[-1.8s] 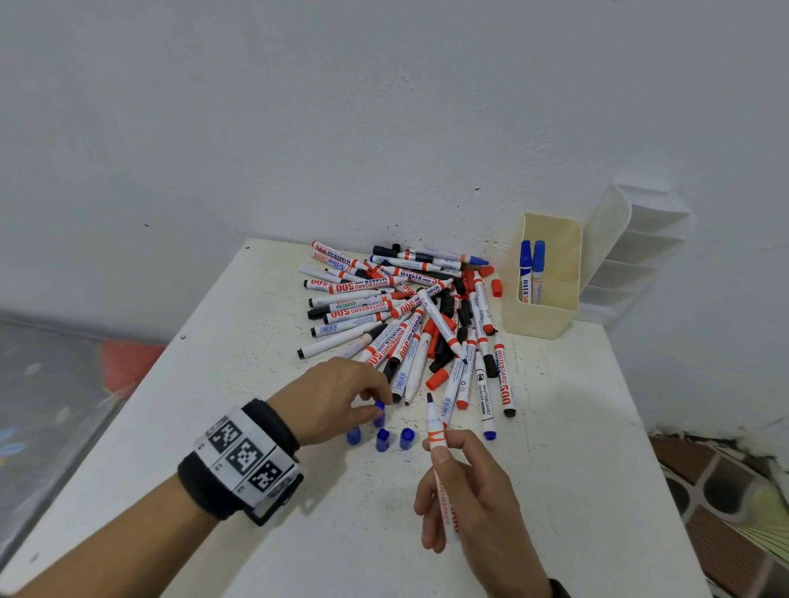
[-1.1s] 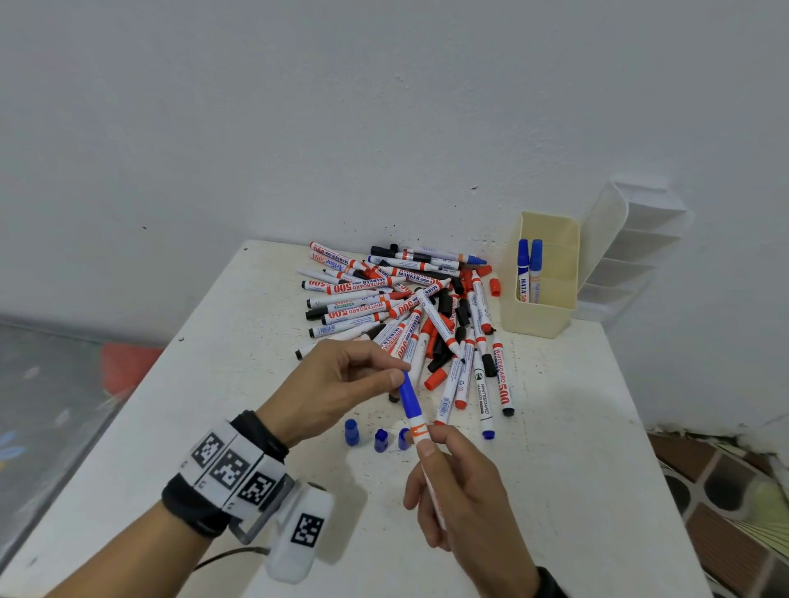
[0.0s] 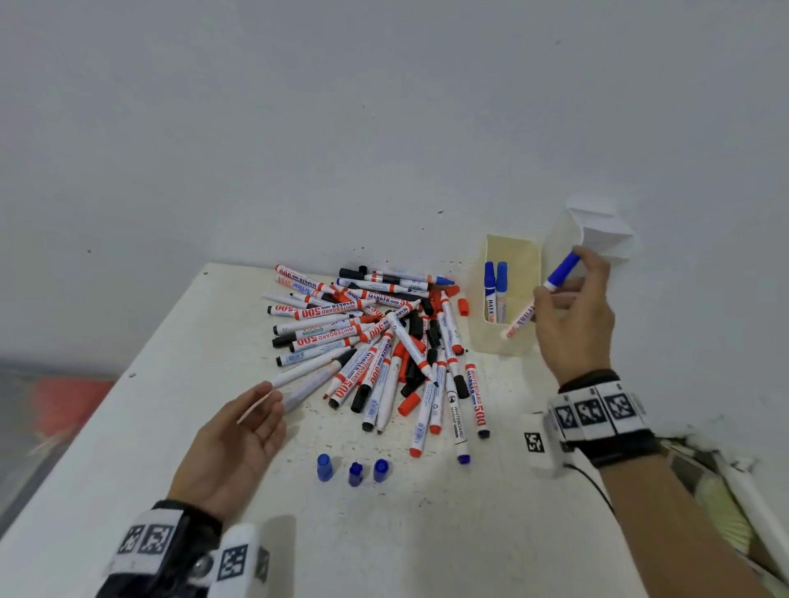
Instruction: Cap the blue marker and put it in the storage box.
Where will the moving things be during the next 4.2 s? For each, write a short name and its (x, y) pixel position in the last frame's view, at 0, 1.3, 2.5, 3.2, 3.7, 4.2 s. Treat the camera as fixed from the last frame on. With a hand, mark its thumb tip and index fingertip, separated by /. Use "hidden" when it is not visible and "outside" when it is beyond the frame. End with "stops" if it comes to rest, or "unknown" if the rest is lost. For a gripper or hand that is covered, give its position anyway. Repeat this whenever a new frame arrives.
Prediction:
blue marker cap: (563, 269) (520, 281) stops
blue-necked marker with pale barrel: (419, 277) (390, 270) (454, 467) (433, 507) (421, 510) (452, 516)
blue marker cap: (381, 470) (381, 470) (381, 469) (396, 400) (396, 426) (395, 426)
left hand: (260, 398)/(274, 385) (259, 396)/(276, 387) (395, 473)/(399, 442) (384, 385)/(386, 380) (392, 406)/(393, 394) (394, 406)/(399, 398)
right hand: (544, 285)/(574, 248) (414, 282)/(415, 274) (453, 438)/(435, 438) (429, 473)/(412, 466) (416, 472)/(401, 473) (451, 484)/(428, 488)

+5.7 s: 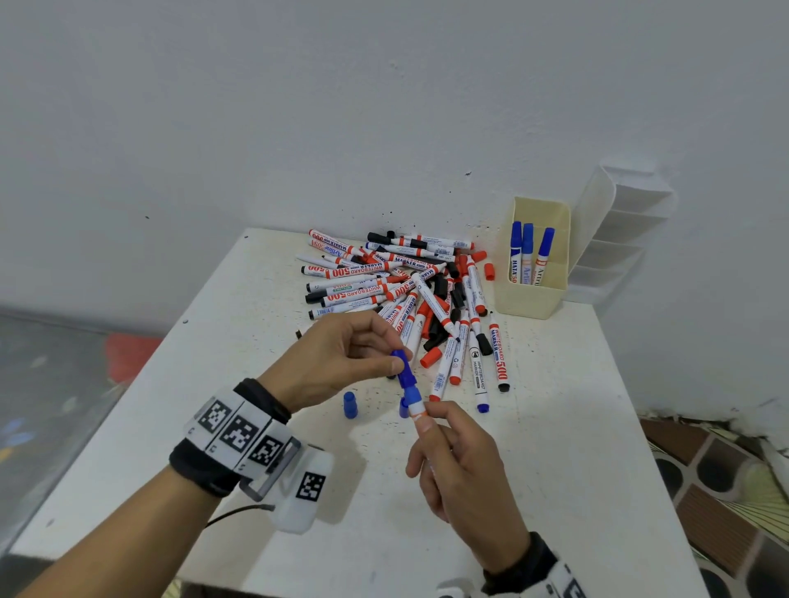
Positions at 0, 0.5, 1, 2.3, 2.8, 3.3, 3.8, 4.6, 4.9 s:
blue-necked marker with pale barrel: (419, 419) (449, 425) (451, 425) (408, 445) (557, 272) (551, 265) stops
lighter blue marker cap: (350, 404) (350, 404) (351, 398) (398, 369) (594, 231) (556, 242) stops
dark blue marker cap: (403, 369) (385, 396) (380, 403) stops
left hand: (398, 366)/(398, 349) (396, 398)/(396, 383) (380, 410)/(382, 380) (394, 354)/(401, 343) (313, 359)/(330, 352) stops
right hand: (420, 417)/(407, 414) (447, 413)/(432, 409) (448, 413)/(436, 411) (398, 401)/(392, 408) (573, 247)/(605, 214) (550, 261)/(562, 224) (449, 261)/(444, 257) (440, 248)/(444, 245) (425, 251)/(434, 242)

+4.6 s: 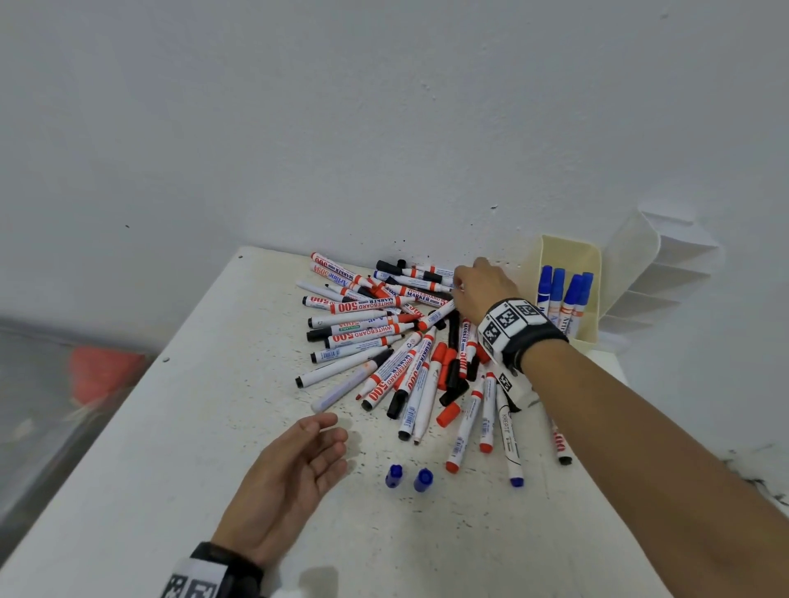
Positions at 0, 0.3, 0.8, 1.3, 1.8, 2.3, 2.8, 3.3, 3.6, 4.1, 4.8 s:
blue marker cap: (423, 480) (423, 480) (423, 480) (423, 480) (423, 480) (423, 480) (423, 480) (423, 471) (426, 404) (431, 413) (440, 435)
white marker with red bands: hidden hidden (465, 273) (612, 338) (566, 379) (501, 320) (520, 385) (509, 497) (498, 525) (477, 525) (480, 527)
red-printed 500 marker with black end: (558, 438) (558, 438) (558, 438) (558, 438) (567, 417) (538, 393) (513, 372) (491, 354) stops
left hand: (316, 425)/(337, 415) (316, 426)/(337, 415) (317, 425)/(337, 416) (321, 428)/(337, 417) (316, 424)/(336, 415) (320, 426)/(336, 415) (417, 470)/(418, 442) (433, 478)/(432, 462) (425, 399)/(426, 386) (426, 404)/(427, 405) (433, 417)/(432, 421)
right hand: (457, 285)/(461, 280) (439, 285)/(449, 275) (484, 263)/(490, 261) (573, 335)/(581, 345) (535, 385)/(555, 394) (488, 327)/(497, 335) (503, 354)/(489, 345) (489, 439)/(461, 450) (474, 473)/(447, 472) (453, 482)/(426, 466) (456, 483)/(430, 481)

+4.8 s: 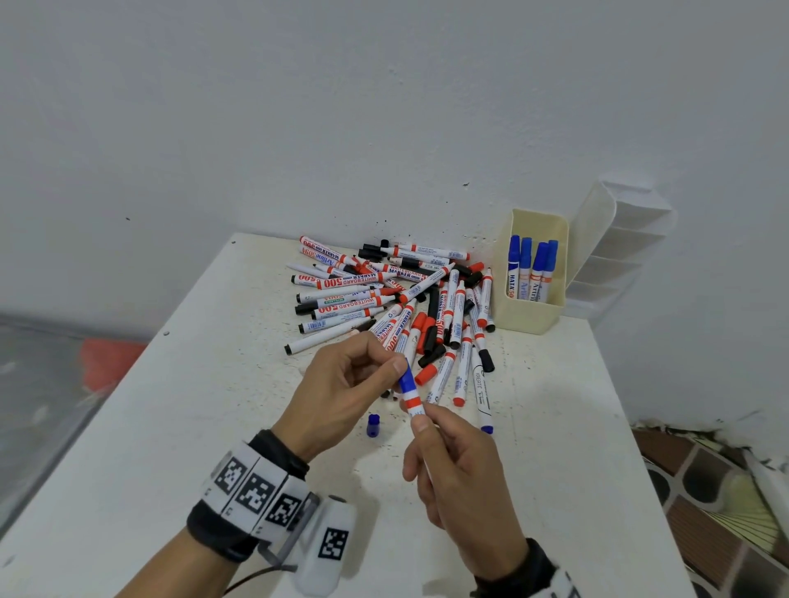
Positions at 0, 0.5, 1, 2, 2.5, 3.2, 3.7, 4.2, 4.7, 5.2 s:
dark blue marker cap: (372, 425) (372, 425) (372, 425) (372, 425) (372, 426) (381, 358) (401, 378) (394, 378) (589, 284) (560, 255)
blue marker cap: (406, 377) (422, 365) (628, 215) (562, 248) stops
white marker with red bands: (419, 425) (437, 437) (582, 258) (546, 283) (546, 283) (546, 283) (546, 283) (546, 283) (546, 283) hidden
black-printed white marker with blue end: (481, 390) (481, 390) (481, 390) (483, 395) (467, 396) (424, 409) (411, 414) (404, 441) (547, 327) (546, 307)
left hand: (399, 362)/(400, 368) (380, 354)/(393, 352) (329, 389)/(346, 386) (321, 386)/(338, 383) (376, 401)/(373, 390) (373, 348)/(371, 338) (394, 356)/(395, 361) (391, 370)/(394, 364) (331, 384)/(346, 384) (333, 390)/(350, 386)
right hand: (418, 415)/(394, 412) (427, 403)/(409, 401) (599, 239)/(644, 198) (467, 386)/(483, 376) (471, 387)/(483, 368) (424, 417)/(411, 404) (411, 414)/(393, 403) (395, 413)/(382, 415) (559, 301)/(594, 267) (550, 267)/(559, 242)

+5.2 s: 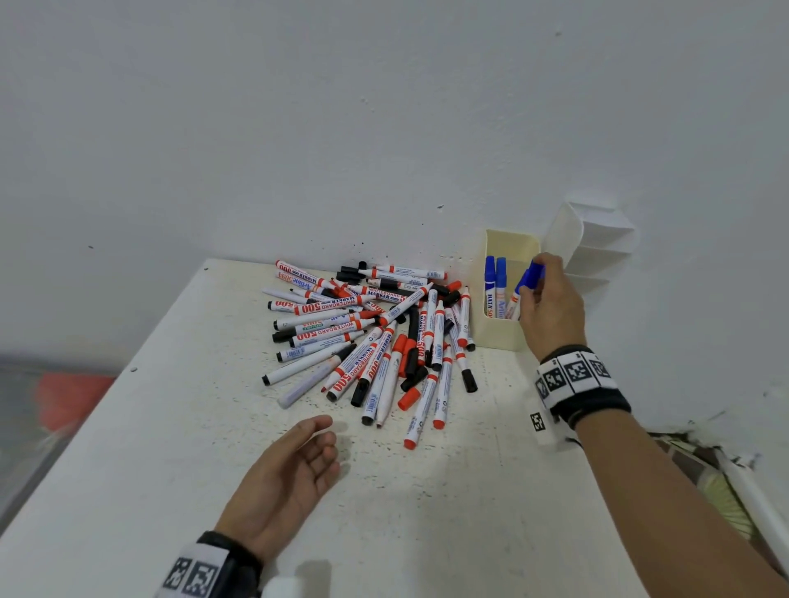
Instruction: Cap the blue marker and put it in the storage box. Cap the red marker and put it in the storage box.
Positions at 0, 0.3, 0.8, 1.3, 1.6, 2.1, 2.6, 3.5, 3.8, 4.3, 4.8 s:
black-printed white marker with blue end: (524, 330) (523, 319) (522, 305) stops
plain white marker: (388, 390) (388, 390) (388, 390) (378, 395) (386, 388) (450, 361) (473, 430) (450, 454) (413, 455) (404, 474) (445, 481)
black marker cap: (360, 393) (360, 393) (360, 393) (360, 393) (360, 393) (360, 393) (364, 384) (374, 364) (381, 375) (388, 399) (359, 464)
left hand: (315, 423)/(332, 417) (323, 427)/(333, 419) (313, 423)/(332, 417) (314, 425)/(333, 418) (313, 423)/(334, 419) (339, 408)/(352, 411) (367, 390)/(359, 385) (380, 371)/(385, 356) (381, 376)/(383, 357) (381, 393)/(387, 377) (368, 474)/(370, 464)
right hand: (526, 287)/(532, 262) (524, 297)/(541, 257) (406, 329)/(411, 339) (381, 360)/(405, 369) (382, 362)/(401, 362) (452, 333)/(462, 328) (446, 413)/(450, 429) (430, 443)/(413, 435) (400, 445)/(383, 447) (397, 438)/(375, 443) (432, 440)/(412, 444)

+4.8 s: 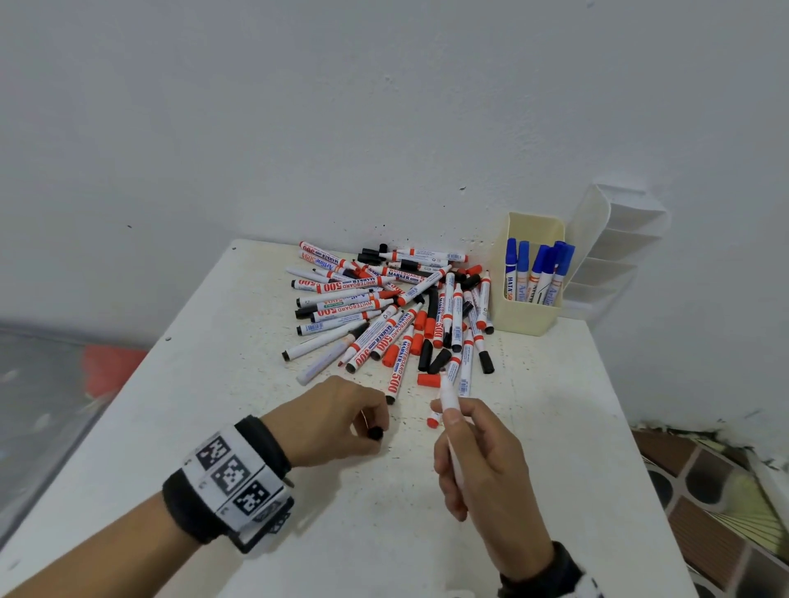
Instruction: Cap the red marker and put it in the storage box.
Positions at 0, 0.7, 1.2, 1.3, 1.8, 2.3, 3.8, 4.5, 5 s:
plain white marker: (454, 425) (467, 428) (478, 430) (480, 429) (447, 416) (441, 423) (467, 411) (425, 415) (425, 417)
black marker cap: (425, 355) (425, 355) (446, 352) (445, 337) (429, 372) (377, 364) (349, 435) stops
black marker cap with clip: (439, 361) (439, 361) (439, 361) (439, 361) (439, 361) (439, 361) (431, 346) (406, 339) (409, 356)
left hand: (384, 443)/(386, 434) (422, 352)/(416, 357) (448, 354)/(446, 342) (446, 344)/(450, 332) (427, 368)/(442, 347) (384, 366)/(380, 347) (427, 352)/(424, 339) (411, 349)/(415, 311) (415, 366)/(418, 323)
right hand: (446, 410)/(426, 413) (459, 412)/(442, 415) (473, 418)/(452, 415) (474, 415)/(455, 410) (441, 411)/(422, 404) (437, 419)/(418, 416) (462, 411)/(448, 415) (418, 418)/(402, 398) (420, 415)/(400, 395)

